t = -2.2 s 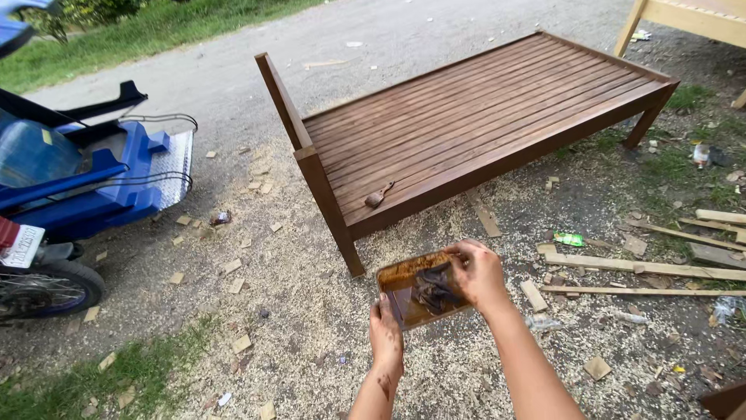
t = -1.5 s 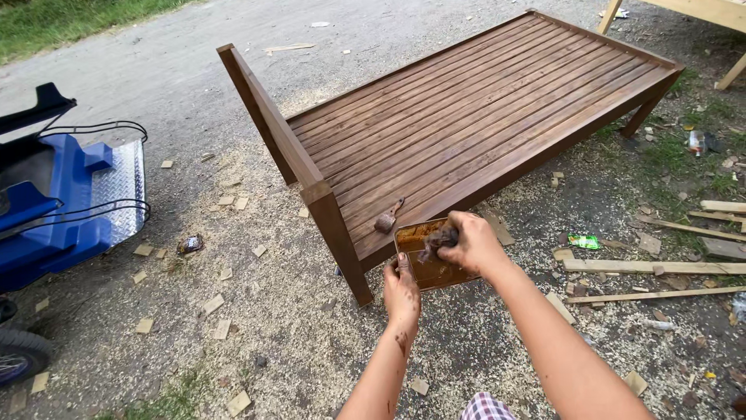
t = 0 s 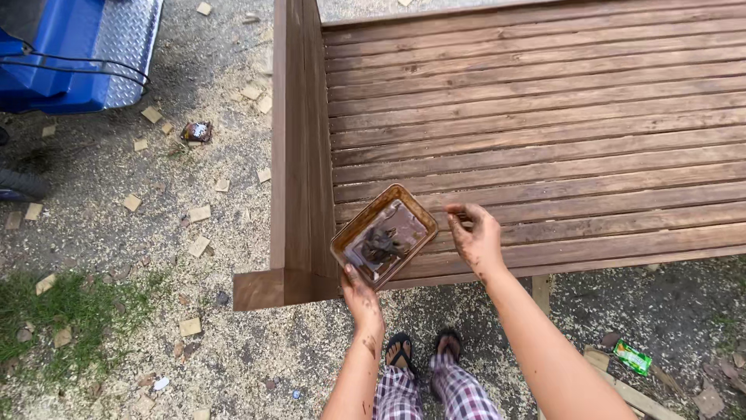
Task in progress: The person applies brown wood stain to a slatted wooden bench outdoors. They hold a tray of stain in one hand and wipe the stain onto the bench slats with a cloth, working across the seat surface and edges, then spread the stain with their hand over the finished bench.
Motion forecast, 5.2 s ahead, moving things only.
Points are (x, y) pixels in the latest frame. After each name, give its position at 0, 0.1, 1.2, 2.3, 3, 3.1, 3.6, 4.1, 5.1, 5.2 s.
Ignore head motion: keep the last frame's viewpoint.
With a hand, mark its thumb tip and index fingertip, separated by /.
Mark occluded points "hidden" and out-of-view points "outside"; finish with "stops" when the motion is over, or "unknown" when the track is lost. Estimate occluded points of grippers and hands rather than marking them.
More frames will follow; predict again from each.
stain-coated plastic tray: (384, 236) (380, 241) (374, 256) outside outside outside outside outside outside outside
dark stain-soaked cloth: (379, 245) (376, 252) (369, 261) outside outside outside outside outside outside outside
wooden-handled paintbrush: (426, 237) (426, 237) (438, 236) outside outside outside outside outside outside outside
left hand: (348, 268)/(352, 261) (346, 276)/(348, 269) (344, 280)/(341, 280) outside outside outside outside outside outside outside
right hand: (447, 220)/(445, 212) (446, 223)/(443, 217) (448, 254)/(458, 247) outside outside outside outside outside outside outside

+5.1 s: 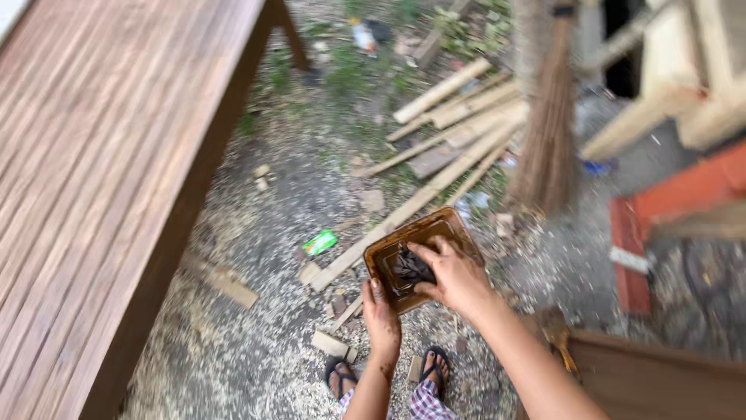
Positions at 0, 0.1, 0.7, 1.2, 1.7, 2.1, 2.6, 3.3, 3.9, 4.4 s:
stain-coated plastic tray: (417, 259) (394, 252) (116, 316) outside outside outside outside outside outside outside
dark stain-soaked cloth: (413, 266) (383, 260) (90, 298) outside outside outside outside outside outside (41, 402)
left hand: (373, 279)/(378, 272) (350, 276)/(351, 270) (69, 361)/(96, 346) outside outside outside outside outside outside outside
right hand: (422, 281)/(416, 241) (391, 272)/(381, 238) (94, 263)/(76, 283) outside outside outside outside outside outside (57, 399)/(50, 415)

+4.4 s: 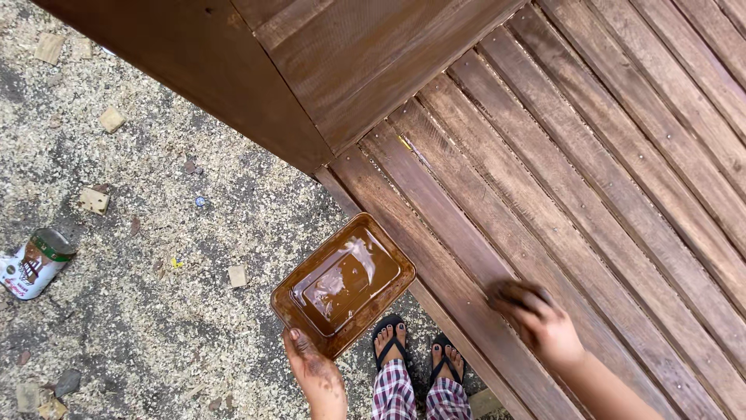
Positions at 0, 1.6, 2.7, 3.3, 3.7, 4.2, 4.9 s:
stain-coated plastic tray: (343, 286) (420, 356) (536, 386) outside outside outside outside
dark stain-soaked cloth: (514, 296) (571, 403) outside outside outside outside outside
left hand: (317, 345)/(288, 325) outside/(352, 391) (484, 417)/(471, 377) outside outside outside outside
right hand: (504, 309)/(490, 297) outside/(561, 408) outside outside outside outside outside

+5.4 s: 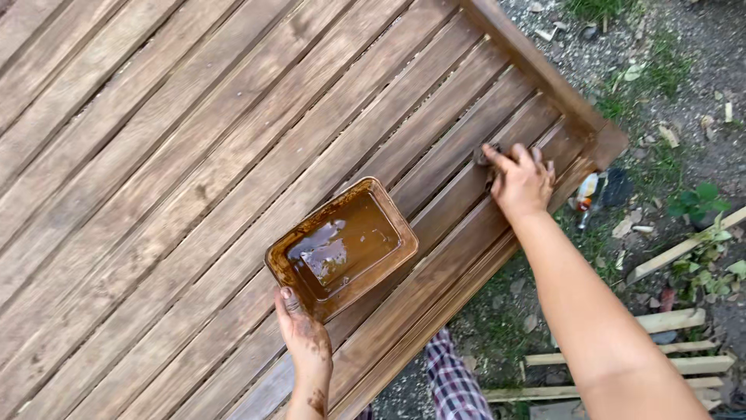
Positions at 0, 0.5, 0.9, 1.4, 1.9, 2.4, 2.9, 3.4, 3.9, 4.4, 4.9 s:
stain-coated plastic tray: (342, 249) (403, 219) (365, 230) (365, 226) (295, 305) (266, 379) (315, 297) (312, 288) (354, 251) (322, 292) outside
dark stain-soaked cloth: (492, 159) (518, 141) (457, 218) (335, 212) (399, 263) (336, 326) (519, 124) (373, 303) (556, 112) (450, 198) (344, 313)
left hand: (295, 299)/(284, 283) (356, 271)/(341, 259) (337, 290)/(310, 272) (336, 290)/(327, 284) (296, 373)/(270, 362) outside (328, 369)/(299, 370) (322, 365)/(296, 360) (357, 323)/(330, 318) (324, 383)/(313, 355) outside
right hand: (502, 176)/(485, 149) (516, 138)/(507, 130) (458, 233)/(444, 213) (360, 220)/(327, 208) (400, 265)/(385, 253) (352, 330)/(327, 330) (533, 131)/(517, 118) (374, 314)/(364, 313) (565, 120)/(554, 109) (462, 210)/(446, 198) (367, 304)/(340, 318)

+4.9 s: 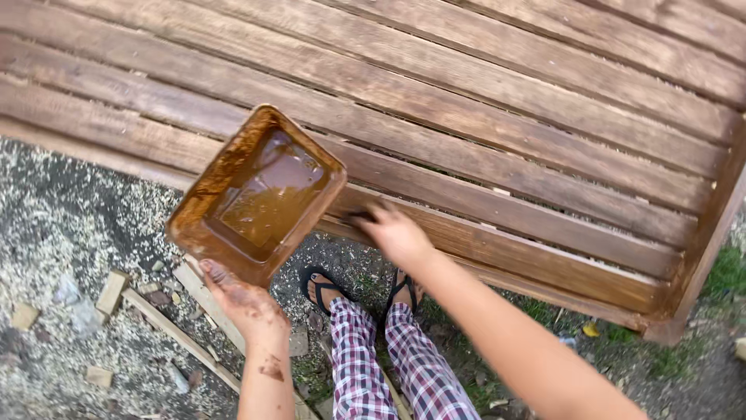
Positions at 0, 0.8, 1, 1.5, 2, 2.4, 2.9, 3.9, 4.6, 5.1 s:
stain-coated plastic tray: (256, 196) (237, 187) (228, 186) (167, 212) (191, 234) (247, 206) (262, 178) (144, 219) (180, 204) (174, 210)
dark stain-soaked cloth: (362, 218) (342, 162) (458, 203) (290, 159) (315, 158) (357, 169) (241, 160) (67, 71) (426, 178) (174, 84)
left hand: (207, 264)/(205, 248) (187, 257)/(191, 252) (177, 251)/(181, 250) (121, 283)/(136, 278) (167, 301)/(166, 301) (215, 267)/(221, 254) (240, 234)/(244, 219) (129, 285)/(141, 276) (159, 274)/(171, 268) (153, 283)/(163, 285)
right hand: (381, 234)/(356, 217) (354, 185)/(332, 162) (474, 223)/(454, 201) (302, 170)/(284, 163) (334, 167)/(311, 169) (378, 173)/(355, 182) (260, 155)/(242, 157) (81, 66)/(62, 75) (444, 186)/(422, 187) (194, 91)/(179, 95)

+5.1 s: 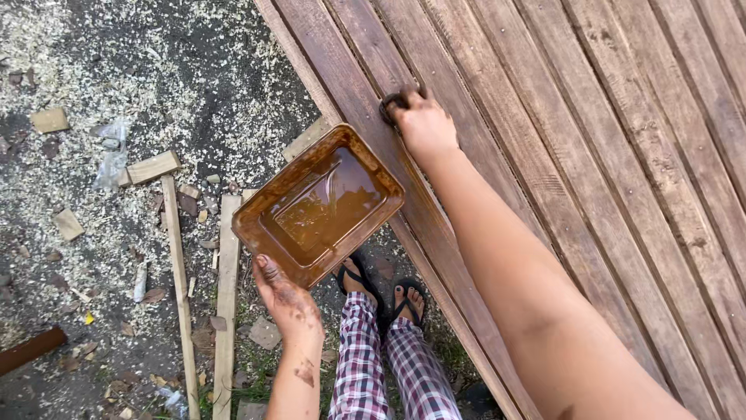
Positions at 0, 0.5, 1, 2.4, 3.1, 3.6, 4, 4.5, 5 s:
stain-coated plastic tray: (318, 205) (346, 190) (357, 189) (227, 96) (200, 62) outside outside outside outside
dark stain-soaked cloth: (396, 106) (551, 257) (474, 168) (314, 0) (342, 24) outside (332, 35) outside outside
left hand: (265, 263)/(253, 254) (287, 241)/(280, 230) (300, 238)/(290, 226) (159, 148)/(175, 154) (128, 101)/(146, 109) (85, 4)/(102, 18) (79, 2)/(96, 16) outside outside
right hand: (406, 124)/(390, 114) (555, 271)/(537, 261) (487, 189)/(465, 177) (320, 9)/(312, 0) (357, 38)/(339, 21) outside (342, 47)/(320, 42) outside outside

